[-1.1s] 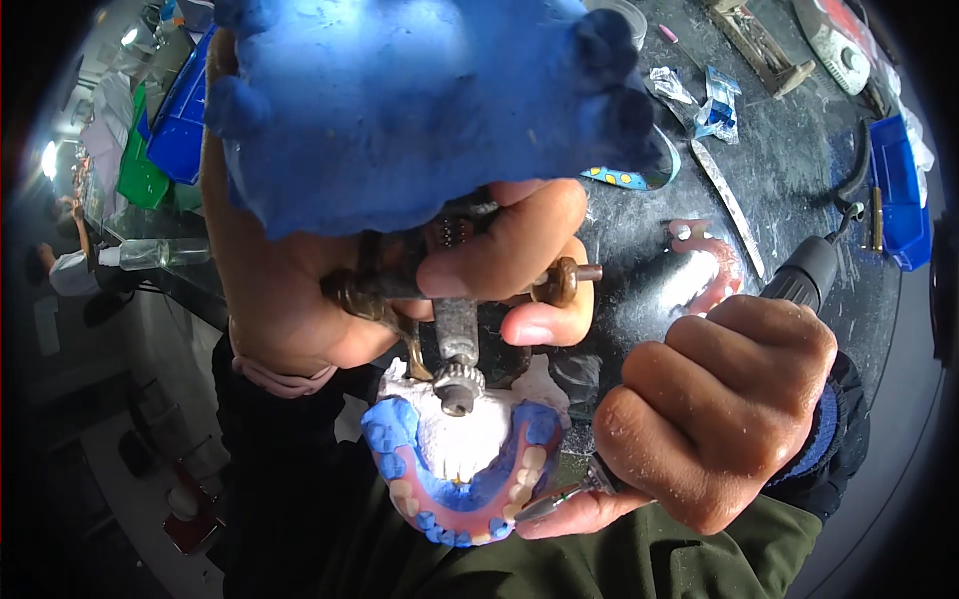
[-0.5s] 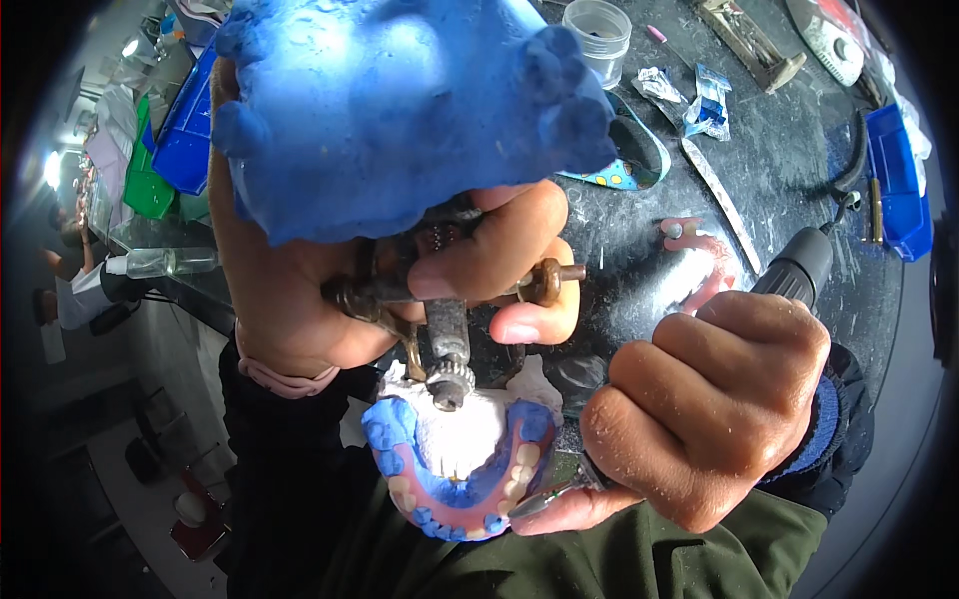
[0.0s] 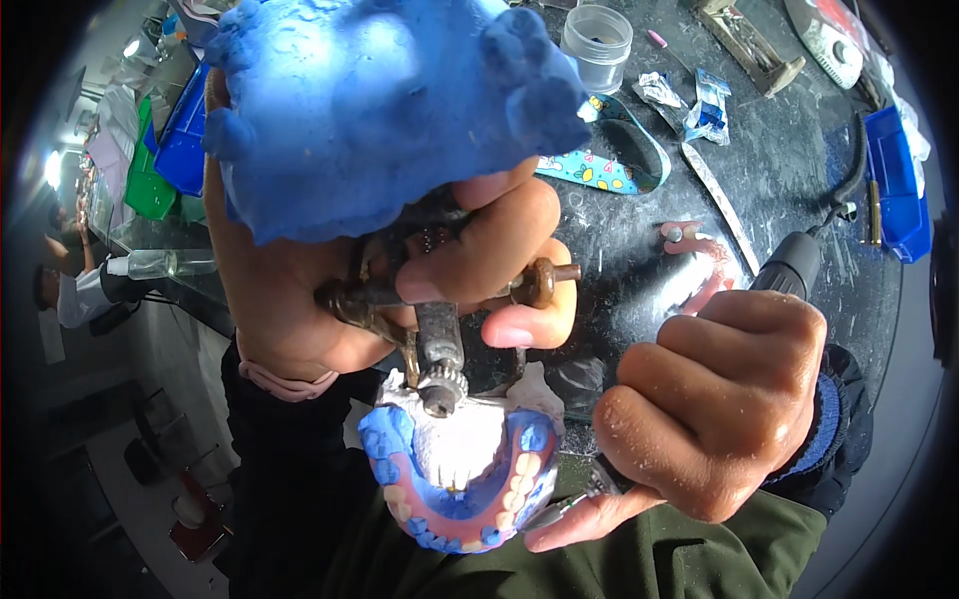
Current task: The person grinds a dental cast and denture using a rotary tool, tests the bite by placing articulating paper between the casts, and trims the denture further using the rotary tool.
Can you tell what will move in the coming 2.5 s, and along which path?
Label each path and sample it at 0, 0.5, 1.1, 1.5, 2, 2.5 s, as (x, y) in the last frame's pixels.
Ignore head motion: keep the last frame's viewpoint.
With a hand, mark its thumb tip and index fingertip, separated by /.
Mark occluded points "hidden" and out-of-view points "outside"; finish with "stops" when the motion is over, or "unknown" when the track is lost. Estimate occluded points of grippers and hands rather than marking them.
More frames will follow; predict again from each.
metal articulator with blue dental casts and denture: (423, 232) (429, 228) (420, 236) (380, 231) (368, 246) (385, 234)
dark grey rotary tool handpiece: (784, 276) (774, 284) (774, 279) (795, 247) (790, 259) (777, 270)
left hand: (360, 286)/(416, 66) (451, 376)/(516, 23) (442, 349)/(421, 47) (414, 366)/(378, 22) (357, 379)/(398, 11) (389, 380)/(424, 53)
right hand: (531, 513)/(672, 416) (527, 510)/(656, 418) (524, 513)/(652, 414) (556, 495)/(695, 382) (548, 471)/(676, 382) (537, 475)/(656, 393)

